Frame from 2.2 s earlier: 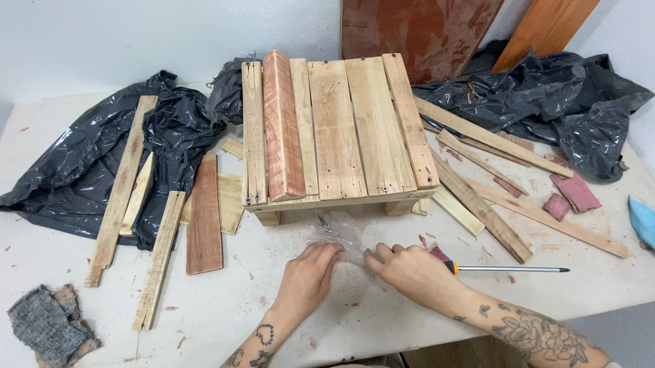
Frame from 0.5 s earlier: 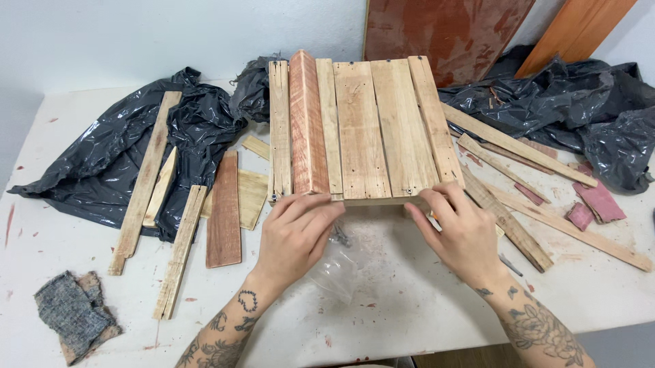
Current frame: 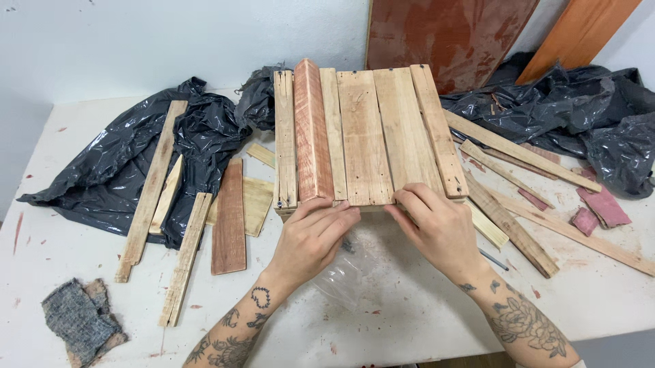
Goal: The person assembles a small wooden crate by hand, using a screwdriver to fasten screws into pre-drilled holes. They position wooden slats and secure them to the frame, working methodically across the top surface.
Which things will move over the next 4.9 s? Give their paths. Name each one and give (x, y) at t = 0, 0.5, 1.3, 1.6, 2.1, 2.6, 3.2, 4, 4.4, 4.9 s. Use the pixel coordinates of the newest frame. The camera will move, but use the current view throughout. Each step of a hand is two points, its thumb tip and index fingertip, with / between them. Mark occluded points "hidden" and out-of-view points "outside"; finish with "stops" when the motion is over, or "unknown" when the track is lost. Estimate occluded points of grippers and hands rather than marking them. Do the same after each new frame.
black and orange screwdriver: (455, 235) (438, 233) (427, 234) (426, 236) (420, 234) (414, 233) (417, 236) (413, 227) (396, 220) (395, 222)
left hand: (348, 226)/(361, 217) (357, 214)/(366, 211) (354, 220)/(359, 215) (356, 223)/(359, 219) (353, 230)/(363, 229) (372, 202)/(377, 194) (370, 197)/(373, 192) (377, 208)/(379, 194) (369, 210)/(371, 192) (370, 207)/(372, 196)
right hand: (391, 206)/(392, 198) (396, 207)/(389, 206) (391, 205)/(386, 204) (391, 206)/(387, 205) (392, 206)/(389, 206) (393, 207)/(391, 206) (404, 208)/(393, 205) (389, 200)/(384, 200) (377, 197)/(373, 189) (381, 199)/(375, 195)

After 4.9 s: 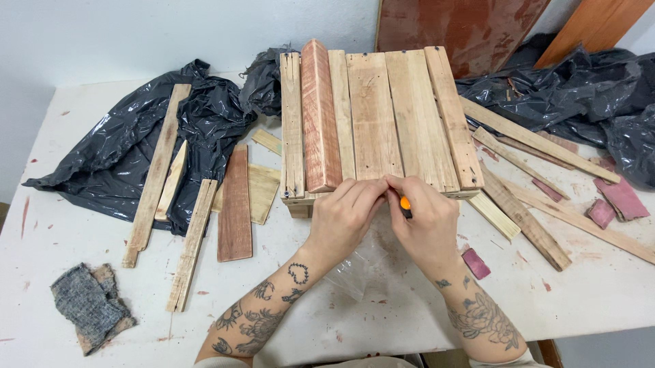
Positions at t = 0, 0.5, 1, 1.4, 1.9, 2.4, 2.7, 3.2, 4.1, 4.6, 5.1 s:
black and orange screwdriver: (407, 213) (404, 214) (408, 211) (410, 213) (408, 215) (412, 209) (414, 204) (413, 207) (418, 214) (464, 215) (492, 225)
left hand: (381, 196)/(384, 186) (383, 196)/(386, 186) (378, 202)/(385, 177) (370, 265)/(366, 239) (383, 203)/(376, 189) (387, 202)/(371, 181) (391, 205)/(370, 179) (390, 205)/(372, 181) (371, 240)/(373, 236) (357, 210)/(366, 201) (369, 212)/(376, 182)
right hand: (393, 189)/(388, 185) (390, 191)/(385, 189) (388, 184)/(380, 173) (383, 189)/(378, 187) (373, 194)/(373, 183) (384, 183)/(377, 178) (381, 179)/(378, 175) (382, 183)/(380, 181) (389, 189)/(386, 182) (429, 186)/(437, 172) (466, 191)/(469, 179)

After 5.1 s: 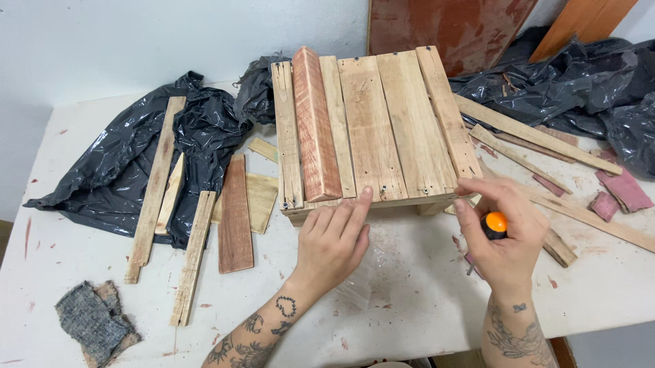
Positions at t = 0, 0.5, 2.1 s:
black and orange screwdriver: (490, 231) (567, 251) hidden
left hand: (365, 220)/(370, 191) (368, 212)/(377, 186) (389, 203)/(386, 186)
right hand: (462, 197)/(464, 184) outside/(633, 217) unknown

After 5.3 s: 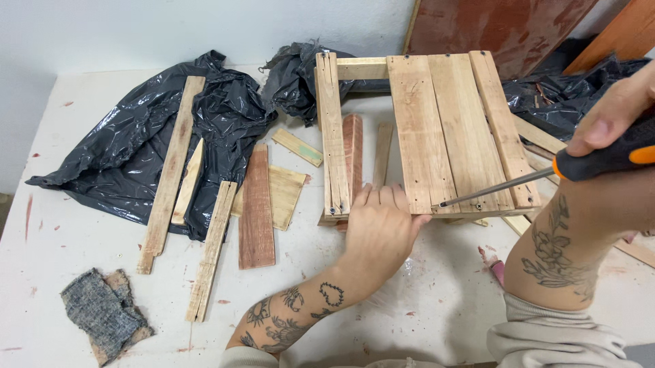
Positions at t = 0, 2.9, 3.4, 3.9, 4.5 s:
black and orange screwdriver: (563, 167) hidden (533, 153) (526, 154) (536, 162)
small dark screw: (438, 206) hidden (433, 207) (428, 211) (440, 222)
left hand: (431, 217)/(400, 192) (436, 218)/(398, 215) (433, 220)/(394, 229) (433, 218)/(395, 223) (430, 218)/(396, 217)

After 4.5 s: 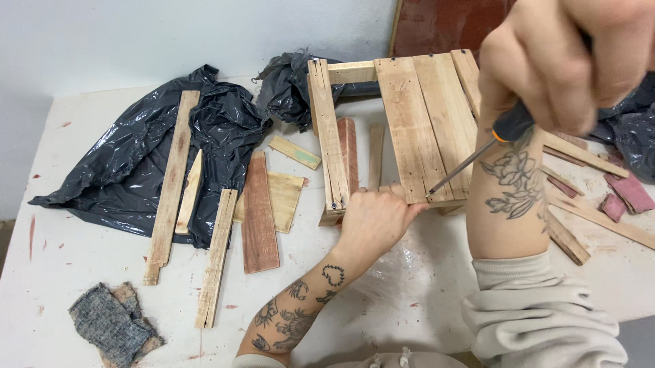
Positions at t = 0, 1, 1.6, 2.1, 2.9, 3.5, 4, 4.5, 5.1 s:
black and orange screwdriver: (506, 132) (586, 100) (602, 27) (639, 87) (646, 160) (608, 139) (594, 126) outside (634, 133)
small wooden crate: (408, 135) (413, 141) (411, 149) (417, 141) (421, 139) (421, 139) (421, 139) (429, 131) (420, 136)
small dark screw: (430, 195) (582, 163) (595, 151) (642, 153) (625, 191) (617, 197) (594, 189) (602, 186) (615, 183)
right hand: (652, 40)/(633, 70) outside/(592, 32) outside outside outside (635, 35)/(544, 91) (626, 2)/(559, 33) outside/(619, 93) outside/(626, 99)

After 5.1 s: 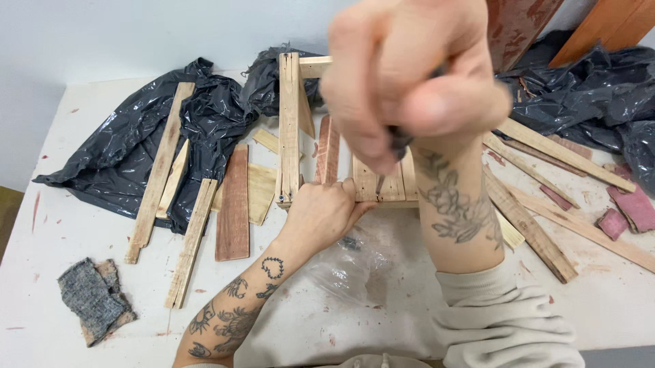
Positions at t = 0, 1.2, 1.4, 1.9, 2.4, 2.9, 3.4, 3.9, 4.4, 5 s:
black and orange screwdriver: (397, 143) (337, 143) (361, 131) (383, 129) (372, 142) (375, 134) (394, 128) (380, 124) (390, 120) (453, 128)
small wooden crate: (377, 135) (375, 135) (378, 135) (377, 135) (378, 134) (379, 134) (379, 131) (380, 132) (368, 145) (378, 136)
small dark screw: (378, 195) (348, 196) (349, 195) (372, 210) (375, 212) (368, 205) (362, 202) (355, 201) (370, 206) hidden
left hand: (374, 204)/(343, 201) (374, 203)/(345, 200) (375, 204)/(344, 200) (373, 203)/(343, 201) (374, 203)/(344, 201) (374, 203)/(344, 204) (376, 203)/(343, 205) (376, 204)/(345, 202) (358, 124)/(332, 15) (524, 127)/(470, 158)
right hand: (417, 89)/(405, 105) (281, 69)/(295, 82) (387, 43)/(365, 66) (403, 22)/(391, 63) (342, 56)/(359, 74) (322, 25)/(346, 50) outside/(395, 3) outside/(385, 20) (370, 118)/(379, 93) (461, 185)/(462, 169)

